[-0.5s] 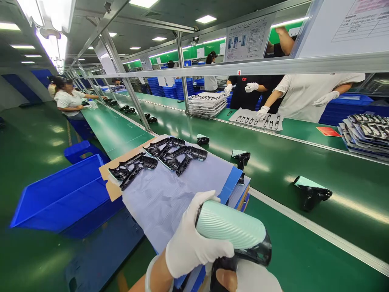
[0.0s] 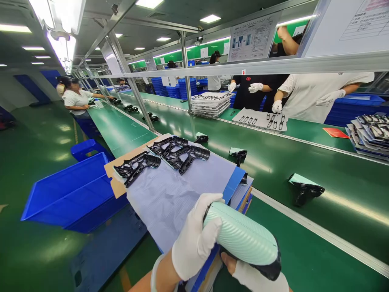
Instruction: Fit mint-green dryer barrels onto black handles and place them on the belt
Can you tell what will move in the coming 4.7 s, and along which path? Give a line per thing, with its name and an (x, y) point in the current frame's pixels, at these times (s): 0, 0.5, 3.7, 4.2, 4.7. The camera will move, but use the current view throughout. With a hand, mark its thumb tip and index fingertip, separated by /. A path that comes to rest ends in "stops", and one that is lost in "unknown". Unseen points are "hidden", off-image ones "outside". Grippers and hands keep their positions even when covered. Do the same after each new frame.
mint-green and black dryer body: (242, 238) (249, 250) (278, 175) stops
black and mint dryer shell half: (182, 157) (182, 157) (170, 155) (164, 166) (195, 197)
black and mint dryer shell half: (194, 155) (194, 155) (192, 152) (232, 204) (220, 216)
left hand: (217, 214)/(220, 198) (255, 277)/(228, 203) (171, 154)/(168, 153) (162, 166)/(166, 166) (193, 196)/(208, 187)
right hand: (223, 256)/(217, 246) (239, 225)/(238, 232) (183, 163)/(186, 162) (242, 209)/(240, 205) (238, 221)/(238, 203)

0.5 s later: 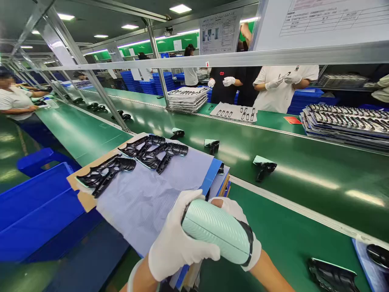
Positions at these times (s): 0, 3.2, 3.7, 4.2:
mint-green and black dryer body: (218, 232) (244, 160) stops
black and mint dryer shell half: (160, 157) (143, 155) (133, 167) (166, 194)
black and mint dryer shell half: (173, 152) (167, 149) (209, 194) (195, 207)
left hand: (222, 254)/(200, 193) (145, 154)/(143, 153) (132, 168)/(138, 167) (162, 193)/(181, 182)
right hand: (215, 211)/(214, 218) (159, 161)/(163, 160) (218, 196)/(216, 193) (212, 208)/(211, 191)

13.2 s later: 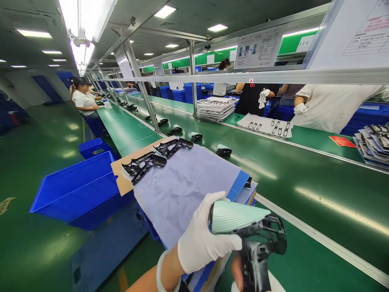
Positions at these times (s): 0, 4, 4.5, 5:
black and mint dryer shell half: (246, 217) (173, 212) (169, 212) hidden
black and mint dryer shell half: (250, 234) (228, 159) (253, 167) (253, 166)
left hand: (238, 238)/(223, 196) (153, 224)/(157, 212) (155, 222)/(159, 205) unknown
right hand: (224, 289)/outside (226, 174)/(230, 167) (236, 170)/(248, 172) (246, 178)/(253, 173)

